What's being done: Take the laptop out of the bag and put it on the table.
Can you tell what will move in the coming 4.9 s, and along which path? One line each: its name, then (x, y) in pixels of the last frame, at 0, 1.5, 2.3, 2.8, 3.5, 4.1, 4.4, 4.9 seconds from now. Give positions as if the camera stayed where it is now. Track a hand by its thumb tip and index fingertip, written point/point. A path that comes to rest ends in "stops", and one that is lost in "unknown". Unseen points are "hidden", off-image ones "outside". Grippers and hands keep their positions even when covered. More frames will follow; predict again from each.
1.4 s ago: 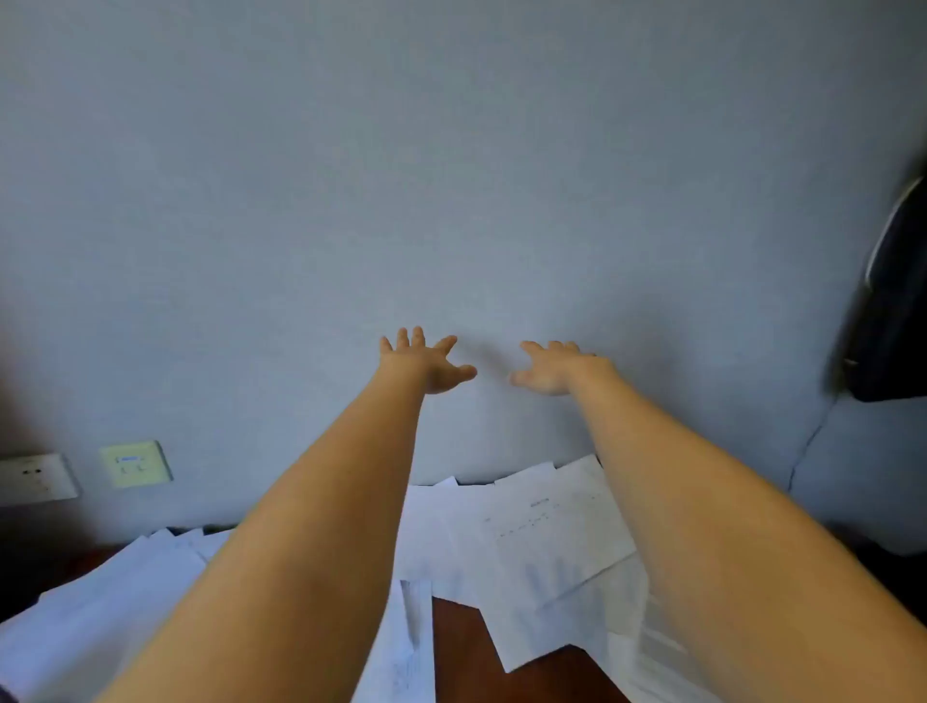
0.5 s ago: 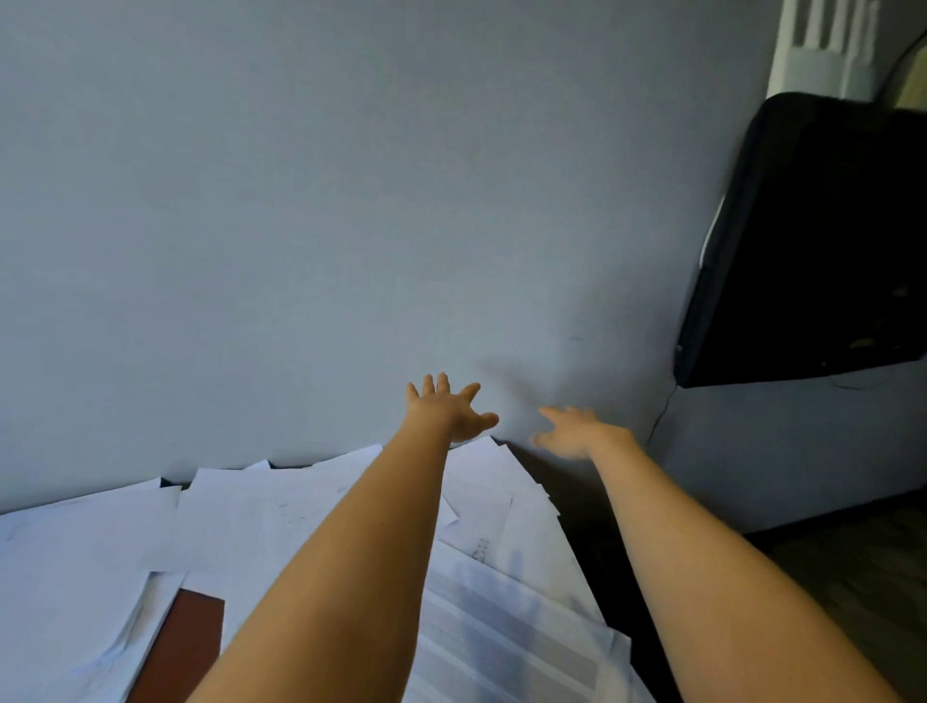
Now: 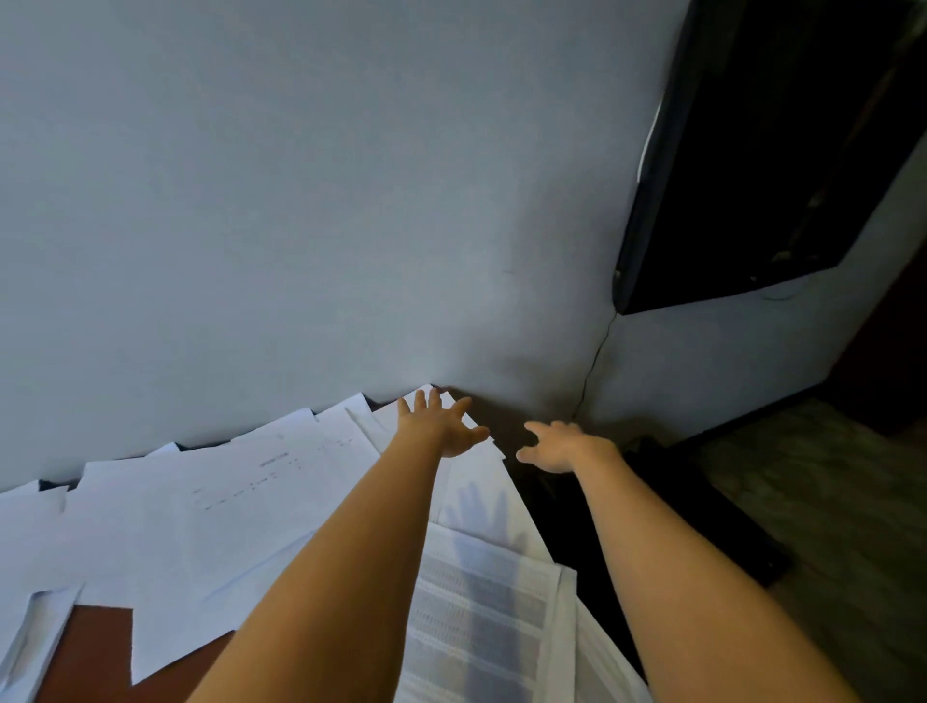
black laptop bag: (587, 515) (587, 515) (587, 515) (587, 515) (644, 543) (653, 525) (669, 507) (693, 500)
left hand: (485, 426)/(462, 391) (710, 535)/(664, 493) (609, 474)/(576, 459) (604, 498)/(581, 495) (583, 472)/(574, 470) (595, 460)/(587, 462) (621, 455)/(622, 456) (686, 452)/(667, 445)
right hand: (518, 451)/(530, 418) (790, 540)/(767, 499) (648, 459)/(628, 439) (637, 466)/(618, 455) (616, 466)/(605, 464) (636, 448)/(629, 454) (660, 437)/(655, 447) (693, 438)/(685, 444)

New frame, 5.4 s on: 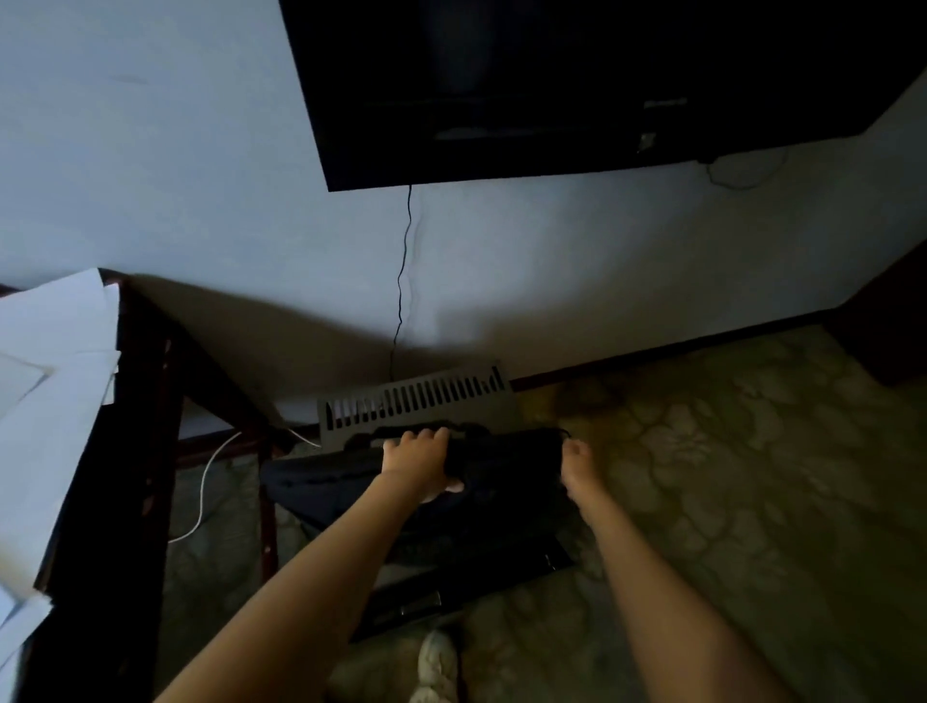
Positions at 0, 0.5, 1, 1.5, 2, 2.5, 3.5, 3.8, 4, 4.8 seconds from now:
left hand: (463, 479)/(447, 430) (467, 471)/(448, 421) (464, 478)/(447, 423) (459, 480)/(444, 425) (461, 460)/(444, 429) (445, 448)/(449, 431) (243, 467)/(261, 479) (253, 482)/(265, 488) (265, 493)/(266, 503) (366, 482)/(365, 506)
right hand: (567, 442)/(565, 445) (562, 437)/(549, 433) (549, 428)/(543, 430) (566, 442)/(554, 436) (471, 435)/(466, 429) (451, 479)/(435, 439) (367, 482)/(354, 435) (370, 485)/(358, 439) (381, 457)/(370, 442) (370, 478)/(372, 453)

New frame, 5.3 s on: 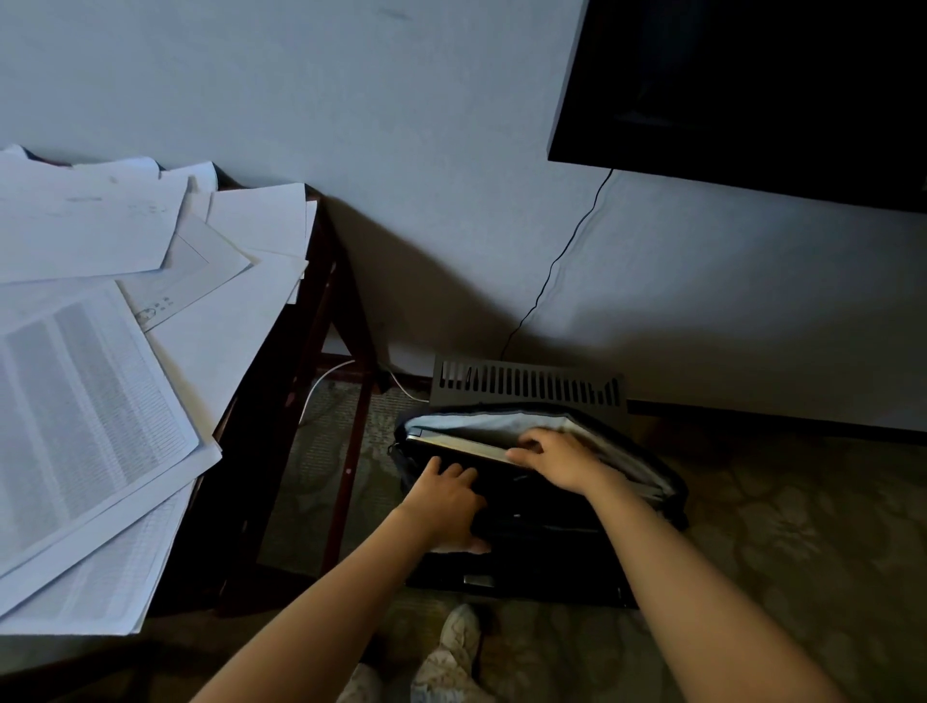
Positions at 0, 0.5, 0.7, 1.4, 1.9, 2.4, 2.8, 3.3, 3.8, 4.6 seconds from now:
black laptop bag: (536, 500) (534, 502) (539, 498) (535, 475) (538, 481) (538, 481) (538, 481) hidden hidden hidden
silver HP laptop: (521, 458) (532, 460) (538, 453) (583, 348) (570, 344) (526, 343) (418, 337) (121, 416) outside outside
left hand: (491, 543)/(479, 502) (492, 515)/(494, 491) (504, 515)/(506, 488) (509, 424)/(511, 392) (531, 391)/(494, 371) (522, 355)/(461, 371) (390, 356)/(292, 327) (39, 445)/outside outside outside
right hand: (504, 450)/(515, 442) (533, 470)/(522, 447) (540, 464)/(527, 449) (599, 329)/(605, 316) (589, 317)/(593, 306) (546, 304)/(562, 287) (446, 290)/(460, 256) (131, 352)/(126, 258) outside outside

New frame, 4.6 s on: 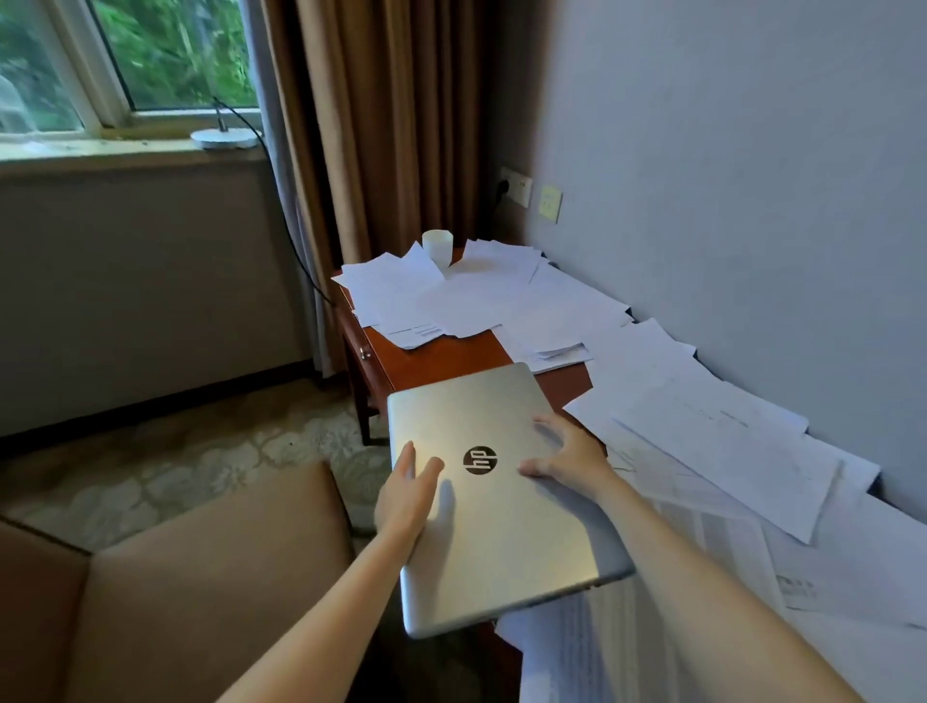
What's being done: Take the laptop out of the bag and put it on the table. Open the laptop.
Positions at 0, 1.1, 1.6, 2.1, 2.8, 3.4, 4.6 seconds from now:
silver HP laptop: (492, 481) (489, 417) (491, 417) (486, 416) (492, 415) (513, 417) (517, 415)
left hand: (435, 455)/(409, 434) (457, 390)/(437, 381) (471, 411)/(444, 388) (522, 397)/(515, 369) (541, 366)/(556, 369) (511, 360)/(520, 353) (488, 335)/(487, 330)
right hand: (513, 466)/(528, 416) (514, 394)/(518, 359) (517, 391)/(519, 368) (550, 420)/(564, 403) (549, 370)/(572, 386) (556, 407)/(576, 414) (561, 412)/(585, 423)

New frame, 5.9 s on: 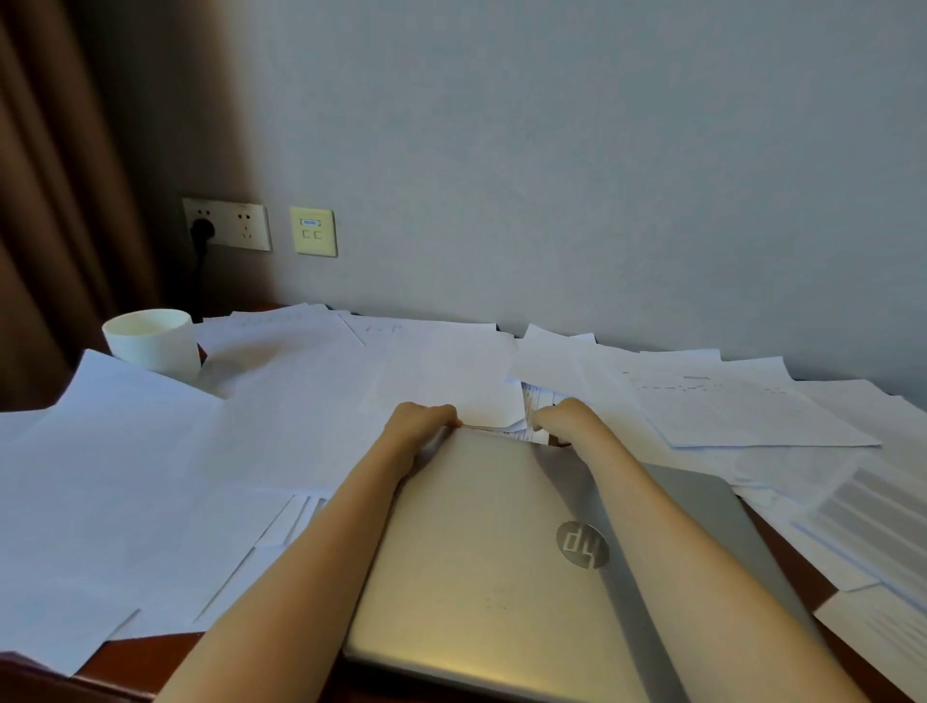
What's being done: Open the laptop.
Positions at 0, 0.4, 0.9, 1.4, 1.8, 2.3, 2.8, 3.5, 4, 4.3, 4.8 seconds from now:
silver HP laptop: (577, 558) (577, 558) (577, 558) (577, 558) (577, 558) (573, 552) (569, 550) (565, 537) (562, 521) (562, 519) (570, 527)
handwritten paper sheet: (536, 415) (521, 424) (506, 427) (549, 391) (560, 413) stops
left hand: (456, 420)/(450, 428) (450, 419)/(448, 425) (444, 416)/(444, 419) (450, 415)/(453, 420) (460, 416)/(465, 429) (454, 424)/(460, 427) (442, 457)/(429, 417) (438, 461)/(417, 475) (442, 445)/(422, 456) (448, 447)/(410, 441) (455, 488)/(420, 456)
right hand: (541, 427)/(545, 431) (507, 423)/(526, 413) (503, 415)/(509, 414) (569, 389)/(589, 380) (593, 439)/(597, 468) (699, 469)/(701, 486) (736, 504)/(737, 517) (712, 495)/(722, 499) (713, 497)/(712, 510) (720, 491)/(724, 498) (632, 528)/(625, 503)

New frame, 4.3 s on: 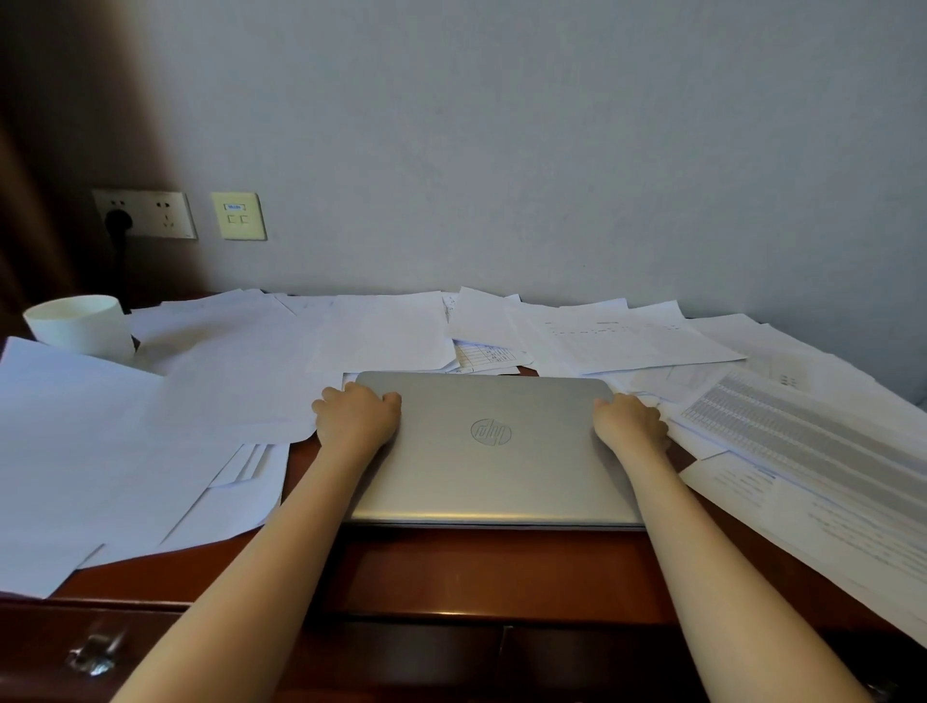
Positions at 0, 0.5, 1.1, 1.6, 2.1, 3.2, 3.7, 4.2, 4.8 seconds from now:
silver HP laptop: (490, 442) (491, 441) (494, 451) (495, 445) (493, 448) (498, 441) (503, 441) (494, 392) (492, 377)
left hand: (383, 390)/(350, 392) (389, 419)/(359, 401) (320, 429)/(326, 414) (311, 419)/(327, 409) (290, 421)/(323, 406) (343, 439)/(345, 440) (358, 424)/(360, 419) (369, 424)/(363, 410) (359, 406)/(364, 410)
right hand: (611, 400)/(619, 408) (537, 430)/(534, 416) (446, 518)/(449, 477) (438, 505)/(441, 481) (485, 482)/(454, 484) (474, 438)/(435, 437) (481, 403)/(432, 398) (509, 260)/(451, 246) (475, 257)/(480, 222)

